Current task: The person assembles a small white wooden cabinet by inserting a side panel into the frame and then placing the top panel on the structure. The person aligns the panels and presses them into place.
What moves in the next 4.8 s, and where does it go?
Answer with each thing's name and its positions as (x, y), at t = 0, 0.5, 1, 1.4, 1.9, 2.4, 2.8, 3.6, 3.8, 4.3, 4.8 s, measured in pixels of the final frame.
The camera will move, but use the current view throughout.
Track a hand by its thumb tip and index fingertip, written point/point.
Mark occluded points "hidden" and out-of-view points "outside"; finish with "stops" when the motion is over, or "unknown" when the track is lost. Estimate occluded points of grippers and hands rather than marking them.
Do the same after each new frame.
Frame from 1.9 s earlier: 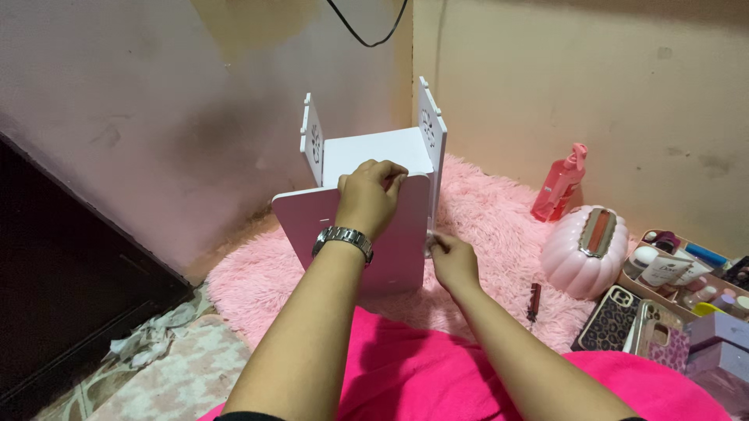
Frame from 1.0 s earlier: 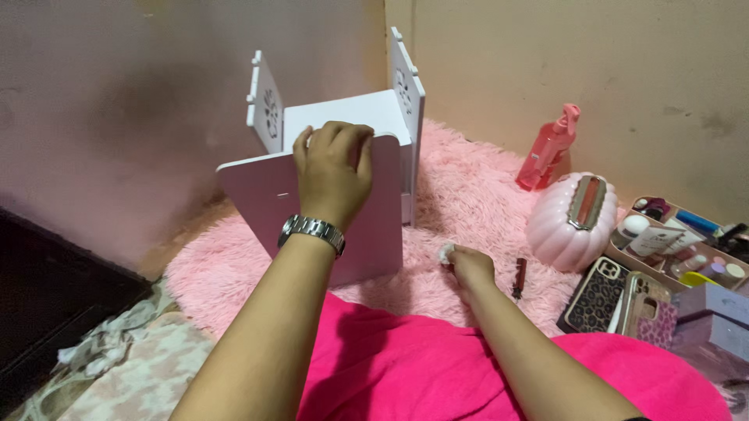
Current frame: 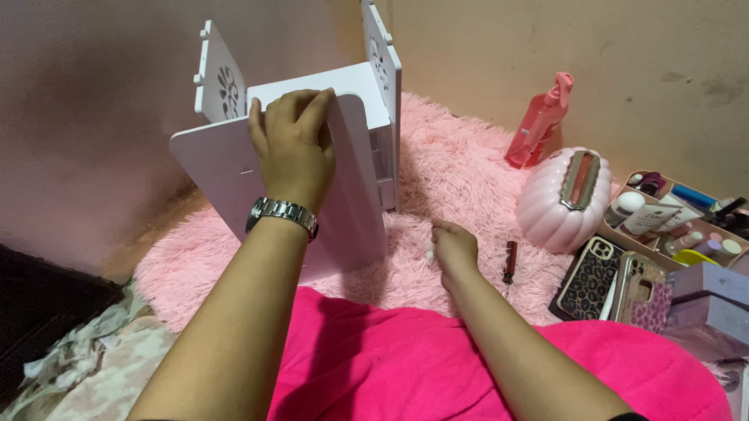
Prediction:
white slotted top panel: (290, 191) (298, 204) (311, 219) (311, 210) (321, 177) (340, 187) (360, 200) (353, 150) (349, 133) (337, 107) (330, 90)
left hand: (323, 124)/(332, 95) (332, 127)/(339, 117) (345, 146)/(333, 146) (328, 122)/(318, 131) (230, 48)/(240, 67) (186, 103)/(198, 125) (207, 142)/(217, 161) (181, 103)/(188, 118) (179, 98)/(183, 104) (181, 90)/(179, 83) (187, 72)/(184, 69)
right hand: (435, 231)/(432, 221) (400, 224)/(395, 212) (390, 216)/(390, 202) (387, 218)/(394, 200) (421, 194)/(443, 175) (460, 183)/(472, 176) (476, 182)/(473, 175) (487, 111)/(482, 106) (483, 92)/(480, 88) (461, 62)/(463, 54) (446, 46)/(449, 45)

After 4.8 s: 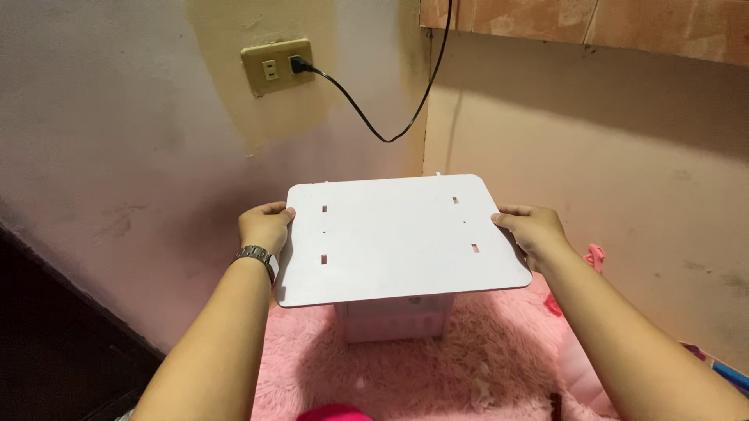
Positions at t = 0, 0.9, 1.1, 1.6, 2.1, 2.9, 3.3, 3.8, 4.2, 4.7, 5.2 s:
white slotted top panel: (396, 235) (398, 224) (397, 223) (396, 222) (396, 222) (395, 222) stops
white cabinet frame: (394, 318) (394, 318) (394, 318) (394, 318) (394, 318) (394, 318) (394, 318) (394, 318) (394, 318) (397, 298) (397, 300)
left hand: (291, 211)/(287, 207) (300, 204)/(297, 200) (299, 203)/(296, 200) (277, 238)/(293, 243) (312, 292)/(315, 285) (349, 285)/(291, 259) (345, 276)/(293, 245) (339, 273)/(309, 236) (335, 284)/(320, 252) (328, 287)/(320, 276) (329, 284)/(325, 274)
right hand: (494, 216)/(495, 212) (491, 204)/(493, 201) (492, 203)/(492, 201) (505, 226)/(492, 229) (483, 280)/(477, 258) (464, 282)/(513, 243) (463, 268)/(508, 227) (466, 262)/(507, 222) (461, 278)/(476, 232) (463, 274)/(475, 261) (467, 279)/(466, 284)

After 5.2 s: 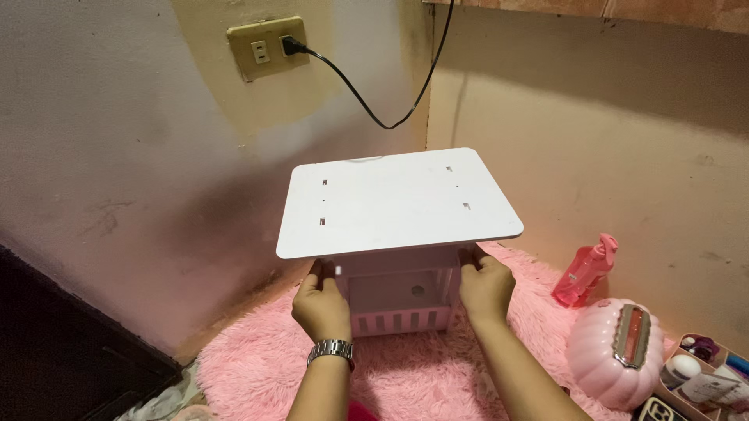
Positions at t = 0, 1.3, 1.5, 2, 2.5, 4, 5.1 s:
white slotted top panel: (393, 200) (418, 237) (426, 243) (440, 256) (445, 235) (461, 288) (447, 273)
white cabinet frame: (398, 288) (421, 341) (427, 351) (437, 370) (439, 360) (462, 388) (462, 388)
left hand: (326, 273)/(321, 262) (336, 312)/(331, 303) (339, 320)/(338, 315) (344, 341)/(341, 328) (337, 323)/(331, 310) (330, 382)/(282, 346) (498, 279)/(476, 241)
right hand: (470, 264)/(469, 269) (508, 317)/(509, 322) (519, 331)/(520, 330) (542, 354)/(540, 332) (550, 327)/(556, 311) (613, 381)/(639, 339) (537, 283)/(545, 237)

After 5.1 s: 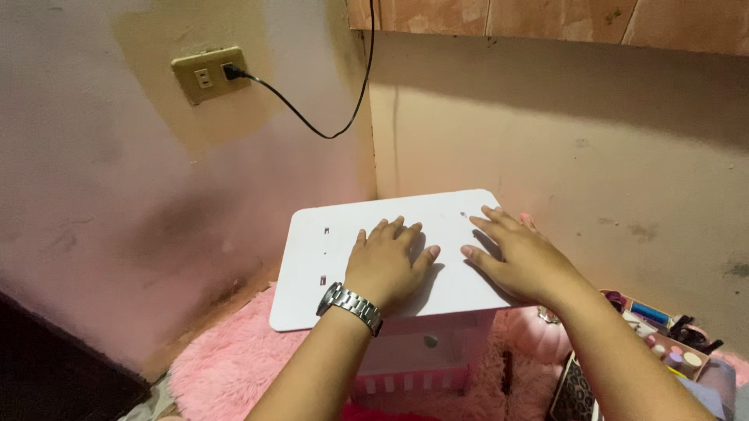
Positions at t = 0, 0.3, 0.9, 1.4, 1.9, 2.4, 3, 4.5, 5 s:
right hand: (466, 252)/(471, 217) (459, 256)/(474, 226) (460, 258)/(477, 229) (457, 252)/(476, 224) (455, 223)/(459, 203) (451, 229)/(467, 196) (451, 230)/(464, 203) stops

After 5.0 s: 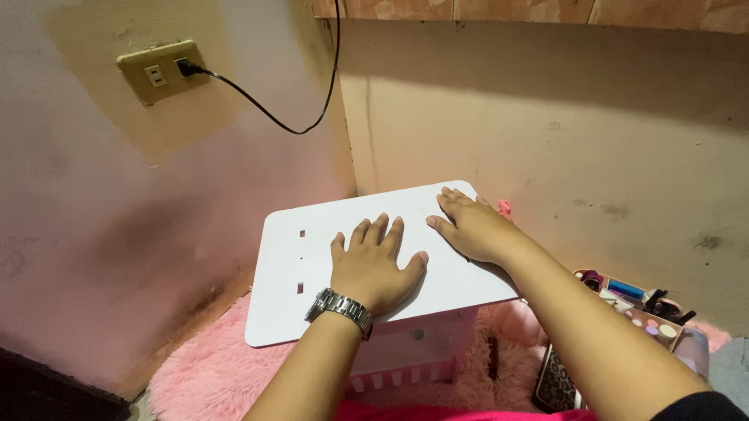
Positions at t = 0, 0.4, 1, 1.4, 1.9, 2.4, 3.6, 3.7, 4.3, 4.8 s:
left hand: (421, 260)/(395, 221) (421, 260)/(396, 221) (422, 260)/(394, 222) (446, 251)/(417, 214) stops
right hand: (433, 223)/(444, 198) (431, 222)/(441, 197) (463, 209)/(470, 188) (469, 211)/(474, 202) (468, 208)/(476, 197) (468, 210)/(477, 198) (462, 219)/(441, 205) (466, 223)/(442, 204) stops

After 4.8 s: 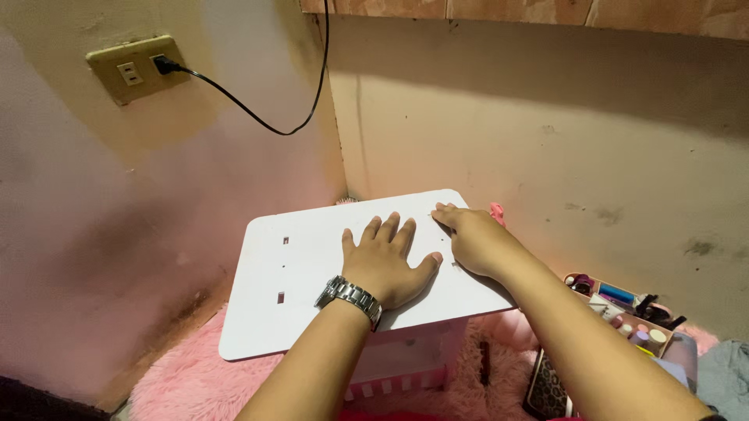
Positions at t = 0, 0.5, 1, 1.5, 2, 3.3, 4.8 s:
left hand: (436, 261)/(407, 220) (438, 259)/(408, 217) (455, 312)/(446, 272) (435, 314)/(443, 271) (438, 314)/(445, 282) (434, 315)/(443, 278) (296, 329)/(283, 285)
right hand: (461, 232)/(432, 212) (468, 262)/(453, 242) (464, 308)/(465, 268) (467, 319)/(462, 271) (470, 320)/(463, 276) (471, 318)/(461, 276) (331, 336)/(315, 294)

